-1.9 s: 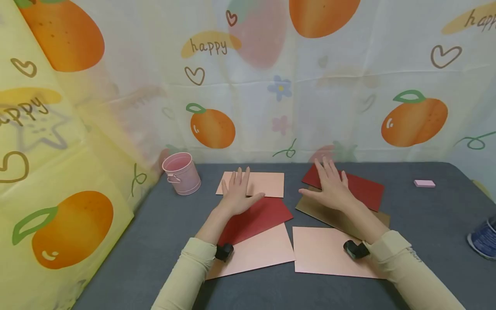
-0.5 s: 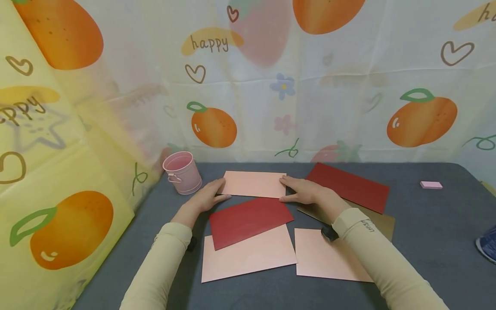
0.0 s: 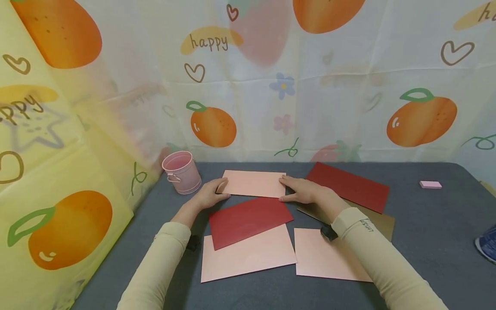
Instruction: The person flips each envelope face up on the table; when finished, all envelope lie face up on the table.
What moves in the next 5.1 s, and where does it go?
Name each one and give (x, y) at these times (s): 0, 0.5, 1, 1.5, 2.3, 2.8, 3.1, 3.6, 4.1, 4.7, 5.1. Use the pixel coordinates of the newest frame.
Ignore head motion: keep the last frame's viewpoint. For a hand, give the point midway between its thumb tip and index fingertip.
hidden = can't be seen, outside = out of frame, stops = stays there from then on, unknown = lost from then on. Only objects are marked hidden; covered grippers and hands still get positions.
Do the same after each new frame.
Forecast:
pink envelope: (253, 183) (253, 183) (252, 178) (251, 176) (252, 173) (253, 170) (252, 170) stops
left hand: (224, 186) (221, 185) (219, 180) (217, 173) (220, 180) (219, 181) (217, 179) (217, 179) (217, 180) (219, 182) (220, 184)

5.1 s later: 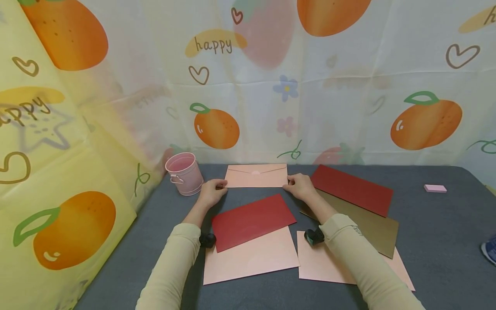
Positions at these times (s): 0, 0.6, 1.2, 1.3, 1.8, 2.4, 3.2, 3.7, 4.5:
red envelope: (253, 222) (253, 222) (253, 222) (253, 222) (254, 221) (253, 219) (252, 207) (252, 209) (250, 199)
left hand: (223, 185) (233, 202) (231, 229) unknown
right hand: (281, 187) (277, 187) (274, 213) (274, 215) (275, 215) (275, 215) (274, 202) (276, 200) (283, 203)

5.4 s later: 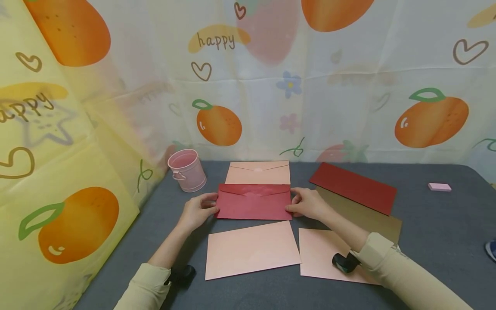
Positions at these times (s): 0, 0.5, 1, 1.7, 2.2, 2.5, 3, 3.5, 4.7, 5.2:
pink envelope: (252, 249) (252, 249) (252, 249) (252, 249) (252, 249) (252, 249) (252, 249) (254, 249) (254, 227) (252, 223)
left hand: (214, 200) (216, 205) (218, 204) (224, 208) (230, 211) (237, 228) (242, 253) (239, 253) (225, 226) (215, 220)
right hand: (283, 199) (282, 199) (281, 198) (283, 198) (284, 199) (279, 212) (276, 241) (277, 246) (276, 225) (283, 223)

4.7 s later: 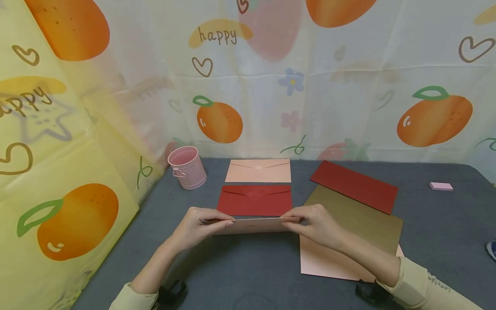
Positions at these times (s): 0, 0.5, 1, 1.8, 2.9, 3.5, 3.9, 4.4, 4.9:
pink envelope: (255, 226) (253, 221) (252, 225) (250, 236) (250, 238) (251, 239) (245, 233) stops
left hand: (226, 224) (215, 218) (211, 204) (210, 216) (211, 221) (212, 221) (229, 215) (261, 212) (295, 202)
right hand: (277, 223) (284, 221) (280, 212) (278, 224) (277, 229) (279, 228) (295, 218) (340, 204) (365, 200)

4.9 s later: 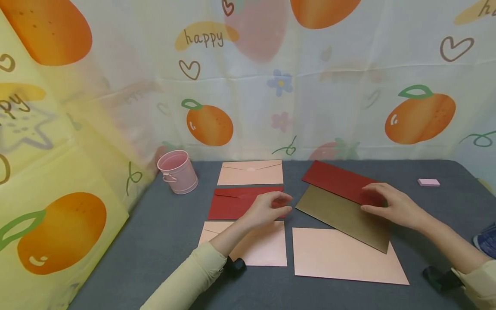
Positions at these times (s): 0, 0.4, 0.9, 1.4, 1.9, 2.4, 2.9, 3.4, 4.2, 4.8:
red envelope: (345, 183) (345, 183) (346, 184) (347, 184) (349, 184) (349, 183) (344, 186) (346, 186) (341, 181) (333, 180)
left hand: (286, 204) (300, 189) (305, 181) (302, 179) (308, 180) (305, 179) (300, 175) (297, 181) (294, 187) (291, 184)
right hand: (356, 199) (362, 196) (365, 196) (363, 197) (362, 198) (365, 189) (370, 183) (368, 188) (365, 194) (365, 185)

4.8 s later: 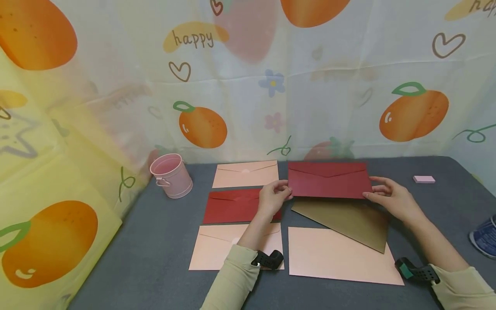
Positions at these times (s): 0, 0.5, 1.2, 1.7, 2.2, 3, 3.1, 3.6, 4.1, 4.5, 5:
red envelope: (329, 180) (325, 181) (321, 172) stops
left hand: (286, 185) (282, 185) (290, 181) (292, 183) (299, 197) (295, 212) (295, 211) (295, 212) (295, 208) (292, 202) (287, 208)
right hand: (361, 184) (356, 186) (350, 176) (350, 178) (347, 188) (356, 229) (356, 230) (355, 232) (358, 223) (359, 212) (364, 212)

